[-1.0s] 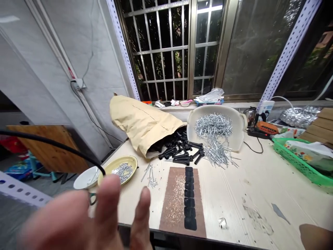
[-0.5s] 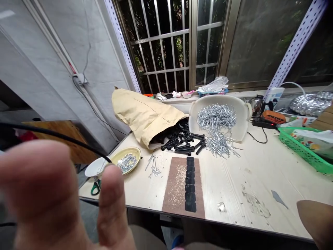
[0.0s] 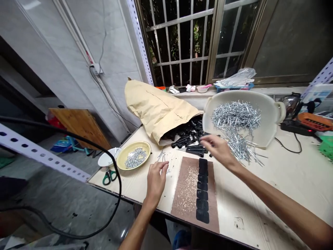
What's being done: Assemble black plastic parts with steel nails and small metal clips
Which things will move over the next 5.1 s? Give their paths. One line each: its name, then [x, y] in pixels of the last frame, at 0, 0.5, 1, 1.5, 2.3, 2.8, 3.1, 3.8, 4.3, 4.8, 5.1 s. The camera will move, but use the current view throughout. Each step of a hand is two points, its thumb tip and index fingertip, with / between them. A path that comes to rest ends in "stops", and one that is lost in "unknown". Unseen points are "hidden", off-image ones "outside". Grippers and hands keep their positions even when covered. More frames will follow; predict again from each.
black plastic part with nail: [195, 153] [192, 151] [196, 150] [200, 151] [208, 175] [219, 174] [221, 174] [212, 178] [240, 166] [239, 188] [241, 165]
left hand: [168, 165]/[170, 163] [165, 168]/[168, 166] [168, 167]/[169, 170] [171, 164]/[172, 166] [179, 166]/[179, 167] [185, 168]/[185, 168] [187, 169]/[186, 170] [189, 172]/[188, 172] [193, 175]/[186, 163] [191, 173]/[185, 164] [190, 173]/[184, 164]

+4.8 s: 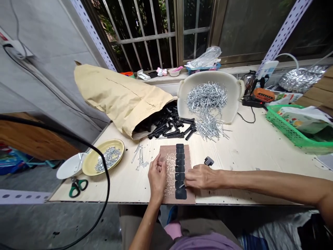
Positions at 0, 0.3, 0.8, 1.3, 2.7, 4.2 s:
black plastic part with nail: [207, 165] [208, 144] [208, 149] [219, 158] [224, 160] [224, 160]
black plastic part with nail: [175, 136] [175, 136] [175, 136] [175, 136] [173, 148] [176, 155]
left hand: [166, 162]/[160, 155] [165, 162]/[160, 154] [166, 162]/[160, 155] [165, 162]/[160, 155] [149, 161]/[150, 161] [151, 154]/[152, 155]
right hand: [187, 167]/[188, 171] [187, 146]/[190, 148] [187, 156]/[189, 158] [199, 160]/[198, 161] [162, 150]/[155, 148] [163, 158]/[155, 155]

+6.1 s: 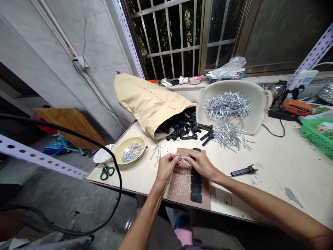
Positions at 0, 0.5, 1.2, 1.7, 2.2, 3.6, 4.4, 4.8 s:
black plastic part with nail: [199, 160] [226, 157] [226, 167] [226, 172] [243, 169] stops
black plastic part with nail: [189, 138] [189, 138] [189, 138] [189, 138] [189, 138] [191, 139] [190, 163] [198, 163]
left hand: [182, 157]/[181, 156] [185, 161]/[183, 154] [182, 160]/[181, 156] [182, 160]/[181, 157] [182, 161]/[182, 158] [153, 167]/[155, 165] [164, 161]/[164, 161] [173, 160]/[172, 159]
right hand: [186, 158]/[189, 163] [204, 154]/[206, 156] [206, 171]/[206, 174] [206, 172]/[207, 175] [222, 174]/[225, 175] [182, 141]/[182, 141] [175, 164]/[166, 161] [182, 163]/[176, 160]

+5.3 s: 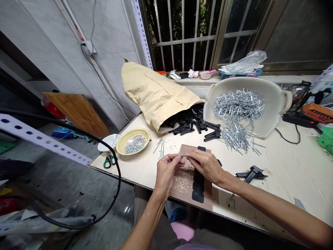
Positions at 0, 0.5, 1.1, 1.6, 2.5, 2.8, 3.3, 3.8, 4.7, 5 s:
black plastic part with nail: [245, 175] [245, 175] [245, 175] [245, 175] [245, 175] [245, 175] [245, 175] [245, 175] [245, 175] [259, 174]
black plastic part with nail: [208, 161] [212, 162] [217, 164] [220, 163] [223, 165] [237, 157] [240, 162] [238, 159] [250, 171] [276, 175]
left hand: [181, 156]/[181, 156] [184, 156]/[184, 155] [187, 157]/[187, 156] [190, 157]/[190, 156] [196, 160]/[194, 155] [191, 162]/[184, 152] stops
right hand: [190, 160]/[184, 156] [192, 160]/[187, 157] [196, 162]/[192, 159] [197, 160]/[197, 160] [202, 160]/[201, 162] [210, 151]/[213, 153] [211, 166]/[211, 169] [210, 165]/[210, 169] [219, 168]/[219, 170] [249, 180]/[234, 168]

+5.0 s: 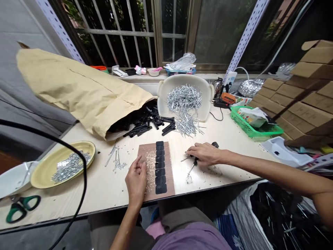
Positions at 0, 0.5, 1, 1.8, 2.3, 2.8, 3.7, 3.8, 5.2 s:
black plastic part with nail: [198, 158] [217, 146] hidden hidden hidden hidden hidden hidden hidden
black plastic part with nail: [208, 148] [217, 144] hidden hidden hidden hidden hidden hidden hidden
black plastic part with nail: [207, 149] [216, 143] hidden hidden hidden hidden hidden hidden hidden
bunch of black plastic parts: hidden hidden hidden [151, 141] [138, 146] [129, 147] [136, 147] [132, 149] [81, 197]
left hand: [147, 163]/[141, 156] [146, 163]/[143, 157] [146, 164]/[144, 158] [147, 137]/[158, 140] [137, 139]/[143, 139] [139, 139]/[139, 141] [143, 153]/[144, 147] [142, 154]/[143, 149] [99, 189]/[99, 186]
right hand: [197, 159]/[187, 153] [201, 145]/[198, 146] [237, 162]/[229, 152] [153, 150]/[146, 149] [163, 122]/[163, 119] [161, 123]/[161, 116] [141, 136]/[143, 142] [134, 138]/[138, 144] [102, 170]/[109, 177]

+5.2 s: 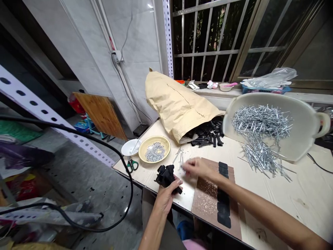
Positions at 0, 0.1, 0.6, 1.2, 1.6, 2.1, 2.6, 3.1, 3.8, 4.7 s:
bunch of black plastic parts: [167, 178] [167, 176] [169, 170] [176, 170] [177, 172] [165, 168] [179, 167] [170, 169] [167, 167] [173, 165]
left hand: [180, 180]/[176, 176] [180, 180]/[175, 176] [183, 174]/[179, 169] [186, 175]/[181, 170] [188, 175]/[183, 167] [179, 173]/[176, 167] [189, 177]/[186, 169] [182, 177]/[177, 172] [178, 173]/[175, 170] [185, 173]/[180, 163]
right hand: [183, 166]/[183, 172] [184, 153]/[188, 160] [185, 158]/[183, 153] [188, 158]/[188, 158] [186, 152]/[183, 148] [188, 155]/[187, 156] [183, 150]/[182, 141] [183, 147]/[182, 149] [183, 150]/[182, 150] [180, 153]/[178, 143]

